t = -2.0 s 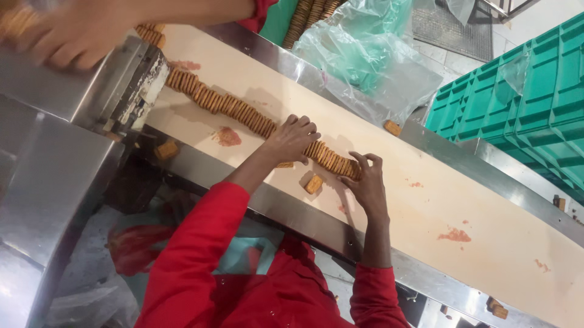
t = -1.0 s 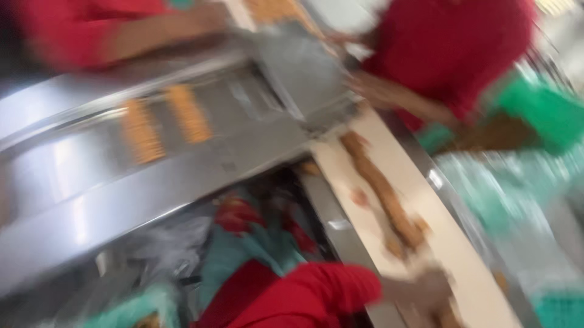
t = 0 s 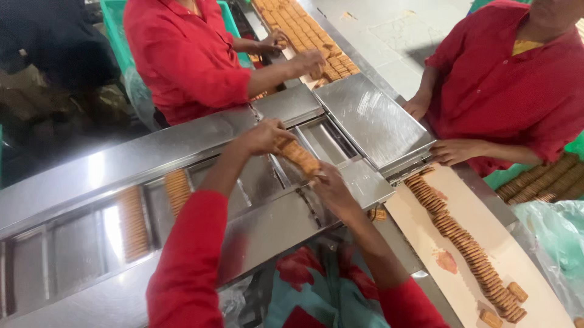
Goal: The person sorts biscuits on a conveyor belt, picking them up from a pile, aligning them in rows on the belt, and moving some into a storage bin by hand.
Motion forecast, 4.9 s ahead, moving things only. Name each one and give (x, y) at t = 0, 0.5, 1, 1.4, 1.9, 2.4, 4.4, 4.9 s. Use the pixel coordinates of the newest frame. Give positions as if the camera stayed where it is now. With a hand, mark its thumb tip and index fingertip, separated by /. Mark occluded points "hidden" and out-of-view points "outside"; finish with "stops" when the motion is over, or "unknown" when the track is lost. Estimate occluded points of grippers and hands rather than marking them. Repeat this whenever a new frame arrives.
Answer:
stack of biscuits: (298, 157) (275, 157) hidden hidden hidden hidden hidden hidden
stack of biscuits: (497, 292) (497, 292) (497, 292) (503, 293) (508, 299) outside (191, 189) (186, 195)
left hand: (277, 153)/(292, 137) (263, 139)/(273, 122) (426, 248)/(449, 236) (458, 269)/(495, 256) (477, 273)/(483, 274) (493, 308)/(503, 305) (187, 143)/(178, 128) (173, 151)/(185, 150)
right hand: (309, 180)/(316, 159) (411, 239)/(415, 211) (494, 311)/(526, 303) (499, 326)/(533, 309) outside/(536, 315) outside outside (200, 168)/(188, 158)

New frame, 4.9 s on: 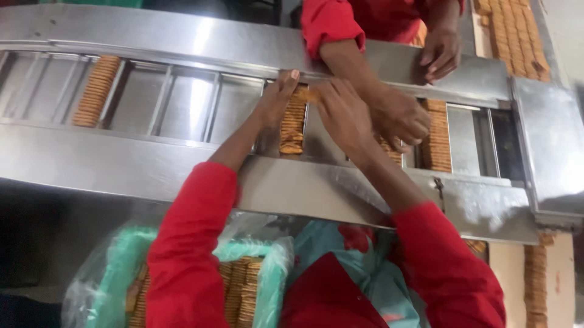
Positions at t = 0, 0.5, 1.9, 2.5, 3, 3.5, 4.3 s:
stack of biscuits: (293, 123) (251, 120) hidden hidden hidden hidden hidden
stack of biscuits: hidden hidden outside outside outside outside (483, 160)
left hand: (296, 75)/(301, 80) (241, 78)/(240, 93) outside outside outside outside (447, 135)/(480, 121)
right hand: (319, 104)/(316, 90) (263, 91)/(246, 81) outside outside outside outside (482, 193)/(511, 175)

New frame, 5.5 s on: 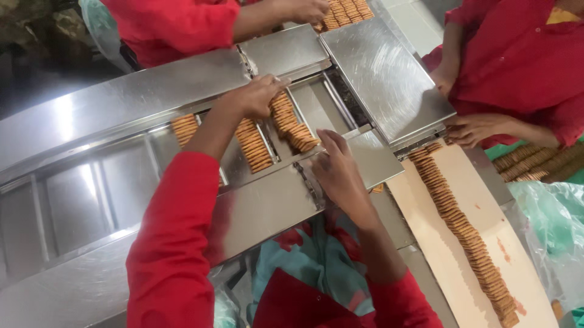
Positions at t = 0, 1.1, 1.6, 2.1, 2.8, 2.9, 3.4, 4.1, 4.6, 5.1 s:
stack of biscuits: (493, 287) (512, 277) (499, 284) (498, 306) (464, 236) (426, 201) (292, 120) (234, 128) (234, 128) hidden
stack of biscuits: hidden (518, 231) (518, 231) (518, 231) (518, 231) (518, 231) (518, 231) (518, 231) (518, 231) (520, 269)
left hand: (268, 112)/(290, 84) (483, 261)/(512, 251) (474, 261)/(503, 253) (486, 273)/(496, 272) (440, 230)/(459, 220) (410, 194)/(429, 177) (272, 117)/(292, 95) (320, 141)/(336, 134) (479, 280)/(503, 259) (470, 249)/(497, 237)
right hand: (312, 162)/(320, 131) (514, 313)/(548, 302) (517, 321)/(546, 307) outside/(538, 322) (470, 264)/(498, 244) (436, 227)/(462, 208) (303, 150)/(313, 114) (400, 235)/(406, 208) (502, 299)/(512, 292) (520, 299)/(527, 291)

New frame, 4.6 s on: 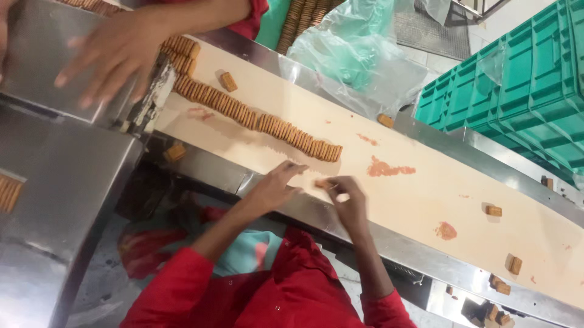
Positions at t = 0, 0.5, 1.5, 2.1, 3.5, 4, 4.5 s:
stack of biscuits: (312, 146) (326, 157) (336, 191) (32, 172) hidden hidden hidden
stack of biscuits: (233, 108) (233, 108) (233, 108) (233, 108) (302, 142) (301, 146) (345, 194)
left hand: (299, 191)/(305, 162) (304, 160)/(312, 137) (315, 182)/(319, 177) outside (271, 133)/(279, 117) (281, 132)/(283, 131) (340, 209)/(347, 179)
right hand: (327, 190)/(329, 179) (353, 171)/(356, 160) (344, 203)/(347, 182) (85, 199)/(68, 155) (321, 164)/(330, 143) (321, 165)/(325, 142) (351, 213)/(358, 186)

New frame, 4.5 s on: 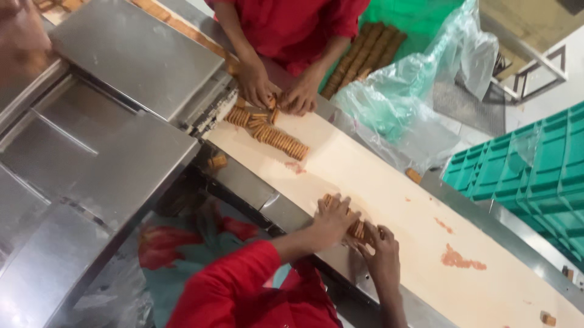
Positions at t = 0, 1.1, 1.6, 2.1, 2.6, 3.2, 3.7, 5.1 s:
stack of biscuits: (353, 227) (45, 155) (74, 208) stops
stack of biscuits: (283, 142) (283, 142) (283, 142) (283, 142) (283, 142) (353, 179) (328, 207) outside
left hand: (346, 242)/(358, 213) (79, 156)/(86, 127) (56, 110)/(65, 93) (69, 160)/(67, 140) (334, 195)/(337, 186) (340, 186)/(345, 165) (338, 190)/(343, 178) outside
right hand: (356, 248)/(368, 222) (107, 175)/(105, 134) (240, 204)/(232, 184) (303, 224)/(296, 206) (365, 206)/(371, 202) (359, 196)/(368, 174) (349, 200)/(353, 182) outside

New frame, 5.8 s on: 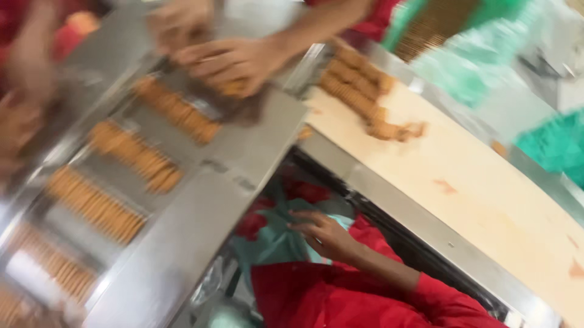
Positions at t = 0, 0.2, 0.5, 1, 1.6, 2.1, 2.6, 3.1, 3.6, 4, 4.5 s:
stack of biscuits: (388, 131) (388, 131) (388, 131) (393, 139) (409, 149) (407, 159) (404, 157) (398, 150) (407, 144) (397, 142) (404, 142)
small clump of biscuits: (420, 129) (420, 129) (420, 129) (432, 136) (436, 134) (436, 134) (436, 134) (436, 134) (436, 134) (434, 132) (423, 152)
right hand: (307, 234)/(294, 226) (361, 195)/(361, 181) (416, 157)/(438, 136) (423, 146)/(425, 137) (414, 160)/(423, 143) (408, 134)/(411, 126) (439, 153)/(441, 143) (422, 169)/(425, 158) (415, 156)/(427, 146) (432, 137)/(440, 125) (422, 162)/(430, 149)

